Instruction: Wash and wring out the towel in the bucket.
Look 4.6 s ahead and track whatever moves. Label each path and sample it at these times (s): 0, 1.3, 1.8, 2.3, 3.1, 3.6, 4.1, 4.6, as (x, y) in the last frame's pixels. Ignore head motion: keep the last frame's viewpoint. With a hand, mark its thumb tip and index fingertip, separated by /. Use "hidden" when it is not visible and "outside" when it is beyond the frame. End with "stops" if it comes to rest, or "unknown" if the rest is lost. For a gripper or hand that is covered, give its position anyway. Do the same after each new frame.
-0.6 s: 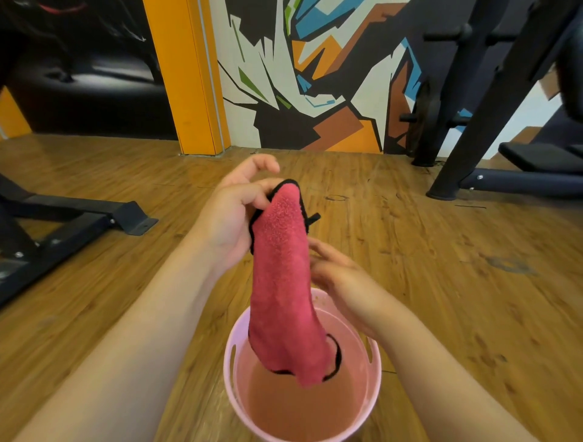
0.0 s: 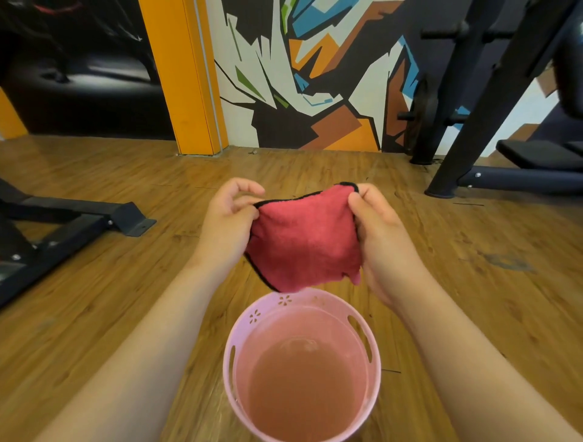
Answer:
pink towel with black trim: (302, 239) (309, 250) (314, 258) (315, 273) (303, 281) (283, 279) (244, 306) (235, 363)
left hand: (251, 214)/(264, 195) (263, 241)/(249, 219) (260, 242)/(253, 246) (272, 242)/(263, 236) (329, 266)/(308, 247) (269, 243)/(280, 239) (221, 271)/(228, 279) (214, 345)/(221, 344)
right hand: (349, 193)/(338, 207) (370, 254)/(369, 225) (384, 245)/(382, 249) (370, 254)/(368, 250) (332, 244)/(310, 244) (322, 242)/(315, 255) (269, 302)/(264, 297) (252, 357)/(251, 352)

